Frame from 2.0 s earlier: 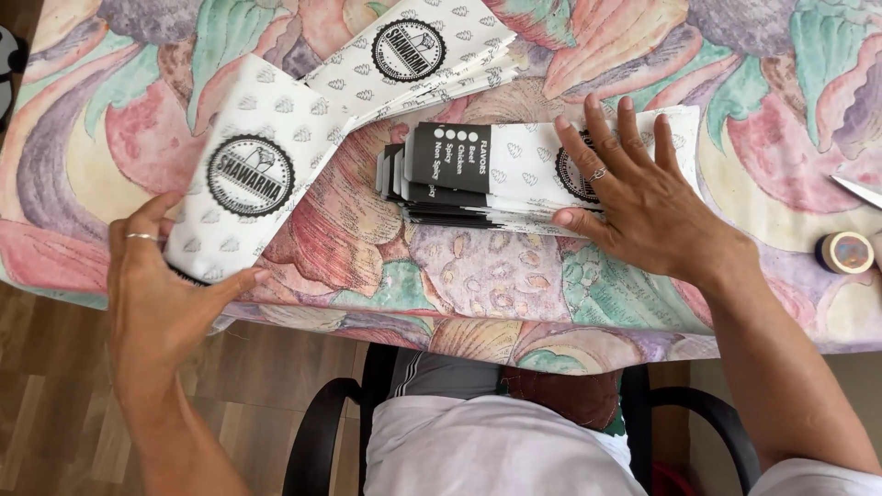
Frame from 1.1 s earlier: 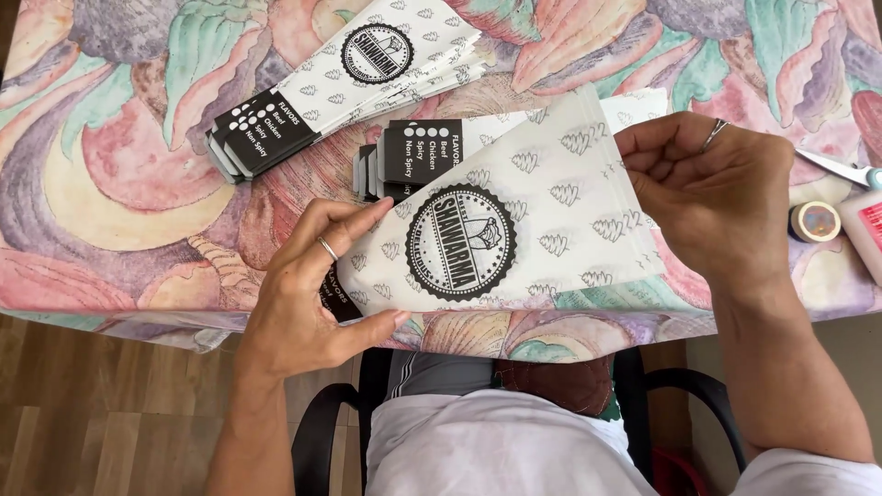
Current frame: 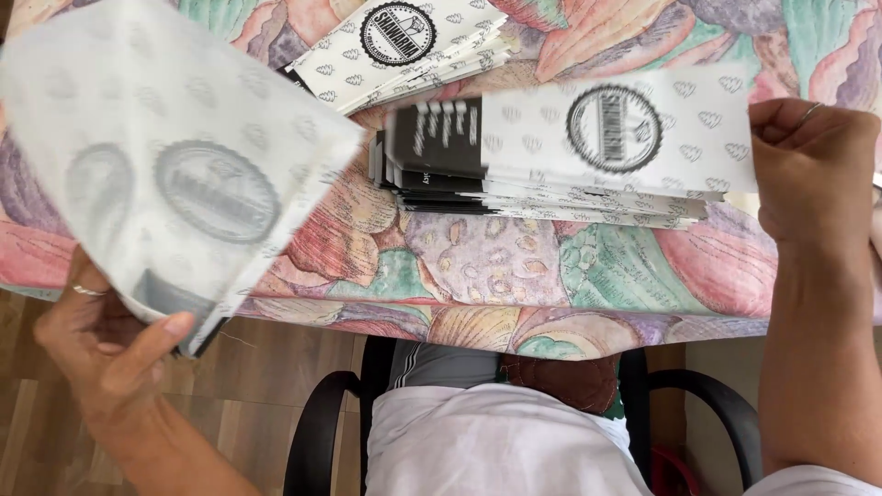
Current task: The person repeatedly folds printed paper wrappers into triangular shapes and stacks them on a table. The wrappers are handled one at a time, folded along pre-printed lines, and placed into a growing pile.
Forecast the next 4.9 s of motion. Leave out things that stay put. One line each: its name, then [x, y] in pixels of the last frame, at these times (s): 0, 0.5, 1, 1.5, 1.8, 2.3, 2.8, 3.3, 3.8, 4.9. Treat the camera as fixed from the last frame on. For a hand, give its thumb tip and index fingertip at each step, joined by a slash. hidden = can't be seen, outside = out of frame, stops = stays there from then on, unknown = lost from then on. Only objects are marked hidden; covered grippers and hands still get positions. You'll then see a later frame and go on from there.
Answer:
bunch of printed shawarma wrappers: [172, 172] [485, 239] [415, 245] [258, 210] [478, 250] [287, 205] [565, 74] [572, 142] [565, 148] [556, 155]
printed shawarma wrapper: [572, 134] [547, 128] [547, 128] hidden hidden hidden hidden hidden hidden hidden
printed shawarma wrapper: hidden hidden [620, 180] [562, 131] [562, 131] hidden hidden hidden hidden hidden
printed shawarma wrapper: hidden hidden hidden hidden hidden [621, 111] [646, 140] hidden hidden hidden
left hand: [186, 321]/[154, 273] [394, 314]/[394, 211] [342, 309]/[333, 215] [213, 347]/[172, 325] [389, 315]/[385, 214] [236, 313]/[189, 208] [428, 198]/[431, 29] [513, 236]/[535, 65] [518, 230]/[529, 83] [405, 82]/outside
right hand: [730, 118]/[739, 112] [620, 187]/[625, 182] [714, 115]/[734, 117] [748, 107]/[744, 96] [612, 246]/[617, 178] [771, 91]/[785, 139] [745, 146]/[747, 117] [635, 221]/[665, 70] [595, 232]/[586, 90] [615, 186]/[638, 101]

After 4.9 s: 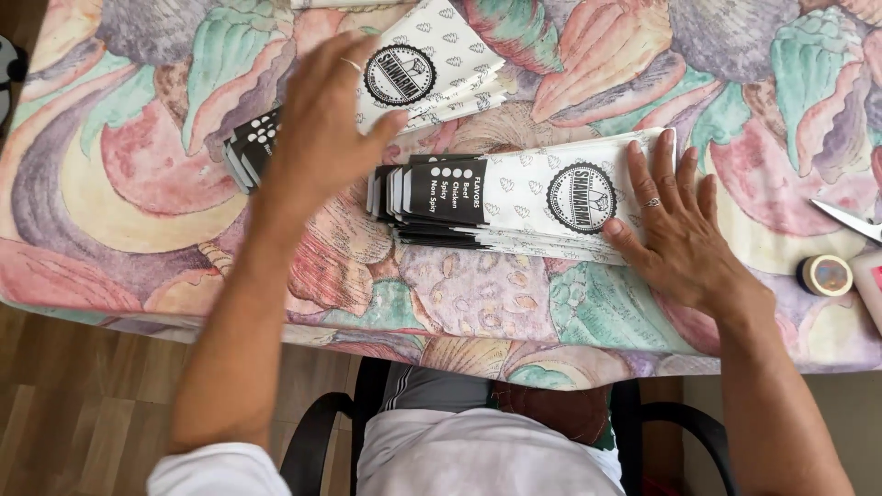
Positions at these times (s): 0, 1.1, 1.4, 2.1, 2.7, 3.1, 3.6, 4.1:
bunch of printed shawarma wrappers: [379, 85] [372, 76] [375, 85] [499, 193] [433, 234] [279, 201] [264, 161] [264, 161]
printed shawarma wrapper: hidden hidden hidden hidden [614, 176] [582, 137] [589, 151] [592, 192]
left hand: [405, 118]/[372, 35] [334, 85]/[328, 47] [359, 145]/[331, 46] [419, 248]/[430, 144] [371, 289]/[371, 189] [241, 271]/[208, 189] [459, 234]/[429, 160] [508, 182]/[491, 180]
right hand: [607, 223]/[631, 141] [675, 213]/[662, 139] [663, 207]/[646, 147] [622, 156]/[663, 142] [642, 217]/[659, 168] [743, 152]/[774, 128] [760, 166]/[779, 144] [719, 203]/[734, 199]

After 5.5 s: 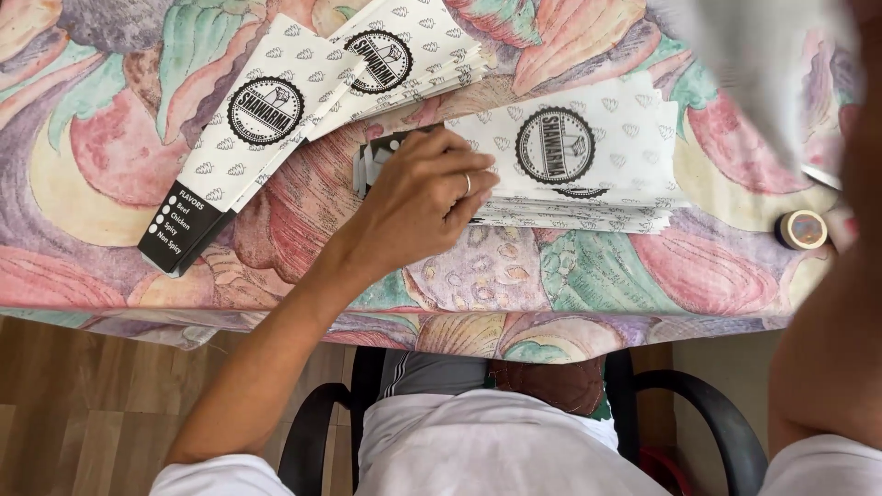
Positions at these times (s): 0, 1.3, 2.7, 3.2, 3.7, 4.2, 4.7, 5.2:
bunch of printed shawarma wrappers: [248, 141] [210, 108] [263, 139] [263, 139] [263, 139] [259, 139] [290, 117] [470, 213]
printed shawarma wrapper: hidden [523, 156] [550, 163] [549, 163] [538, 162] [455, 144] stops
left hand: [485, 188]/[497, 180] [221, 145]/[127, 64] [481, 159]/[472, 160] [474, 158]/[469, 161] [485, 184]/[473, 171] [291, 207]/[187, 107] [247, 199]/[209, 111] [403, 303]/[380, 178]

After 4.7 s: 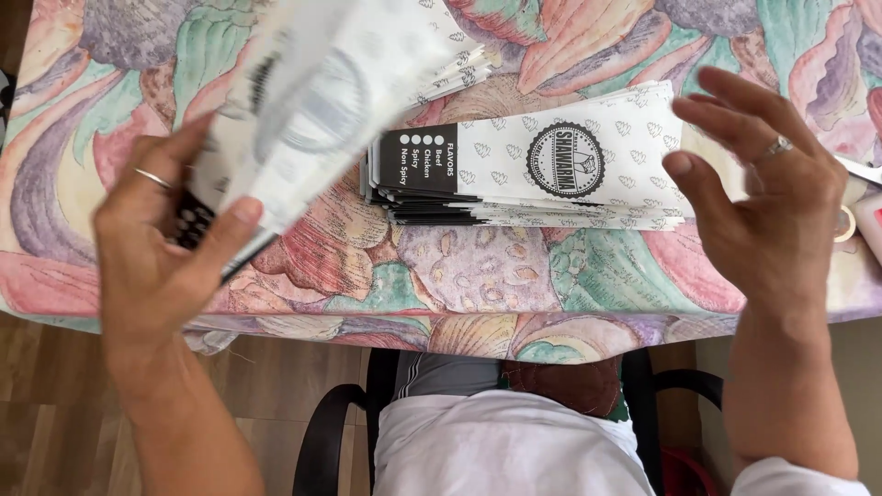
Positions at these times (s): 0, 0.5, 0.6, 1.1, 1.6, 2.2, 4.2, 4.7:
bunch of printed shawarma wrappers: [289, 124] [470, 213] [474, 214] [451, 230] [265, 159] stops
printed shawarma wrapper: hidden hidden hidden [617, 172] [583, 93] [570, 144] [704, 87] [531, 154]
left hand: [251, 205]/[213, 120] [406, 304]/[379, 181] [406, 300]/[384, 184] [394, 313]/[359, 194] [317, 208]/[214, 117] [497, 194]/[506, 146] [499, 196]/[498, 174] [464, 204]/[424, 164]
right hand: [666, 151]/[682, 107] [616, 149]/[635, 180] [648, 158]/[668, 197] [653, 160]/[653, 196] [751, 118]/[771, 95] [729, 159]/[740, 133] outside/[874, 116] [551, 243]/[540, 148]

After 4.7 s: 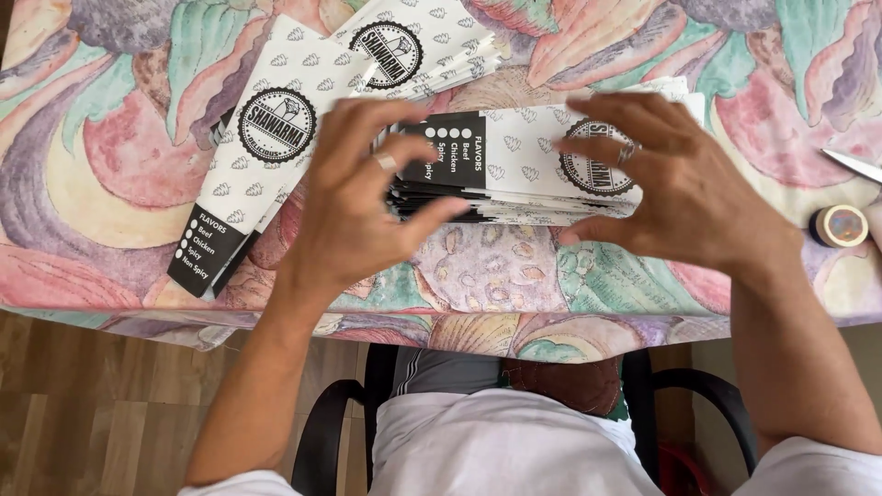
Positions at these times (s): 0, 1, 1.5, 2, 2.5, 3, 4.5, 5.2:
bunch of printed shawarma wrappers: [259, 154] [259, 154] [259, 154] [249, 142] [437, 196] [471, 204] [503, 230] [346, 216]
printed shawarma wrapper: hidden hidden hidden hidden hidden [636, 135] [546, 130] hidden
printed shawarma wrapper: hidden hidden hidden hidden hidden hidden [666, 183] [585, 143]
left hand: [474, 203]/[433, 161] [529, 195]/[532, 127] [306, 178]/[210, 66] [245, 192]/[163, 115] [370, 268]/[313, 150] [419, 272]/[369, 147] [442, 286]/[413, 173] [295, 296]/[226, 199]
right hand: [562, 245]/[553, 145] [600, 192]/[607, 116] [614, 210]/[628, 103] [623, 209]/[609, 117] [558, 160]/[609, 169] [624, 161]/[683, 191] [676, 192]/[667, 208] [753, 120]/[752, 97]

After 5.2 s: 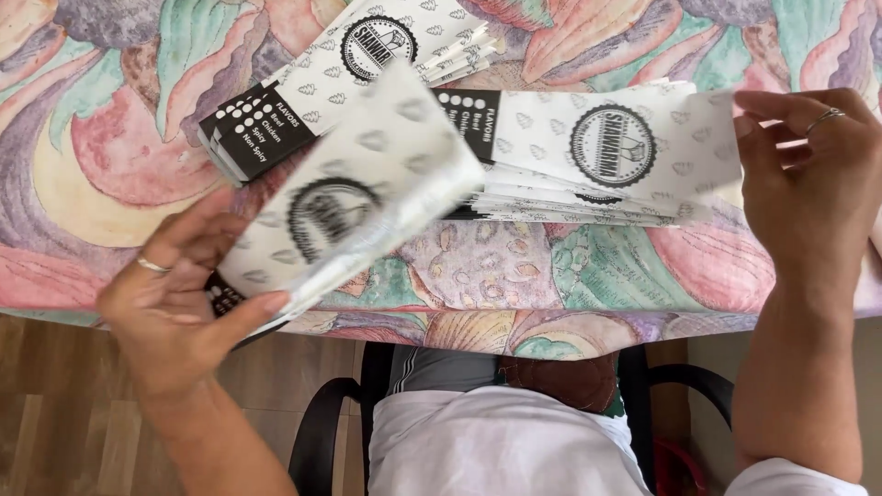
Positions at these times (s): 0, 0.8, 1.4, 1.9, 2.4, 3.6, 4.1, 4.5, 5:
bunch of printed shawarma wrappers: [338, 214] [426, 216] [480, 239] [478, 238] [457, 249] [449, 271] [313, 192] [143, 206] [385, 220]
printed shawarma wrapper: hidden hidden hidden hidden hidden [462, 188] [521, 154] [562, 130] [587, 175]
left hand: [287, 295]/[216, 197] [363, 290]/[315, 188] [422, 304]/[379, 188] [410, 300]/[378, 201] [386, 247]/[369, 253] [409, 258]/[401, 254] [217, 248]/[191, 246] [46, 299]/[12, 305] [288, 295]/[249, 294]
right hand: [746, 117]/[745, 94] [608, 163]/[585, 152] [640, 192]/[681, 225] [643, 185]/[647, 138] [492, 206]/[508, 201] [499, 237]/[504, 246] unknown

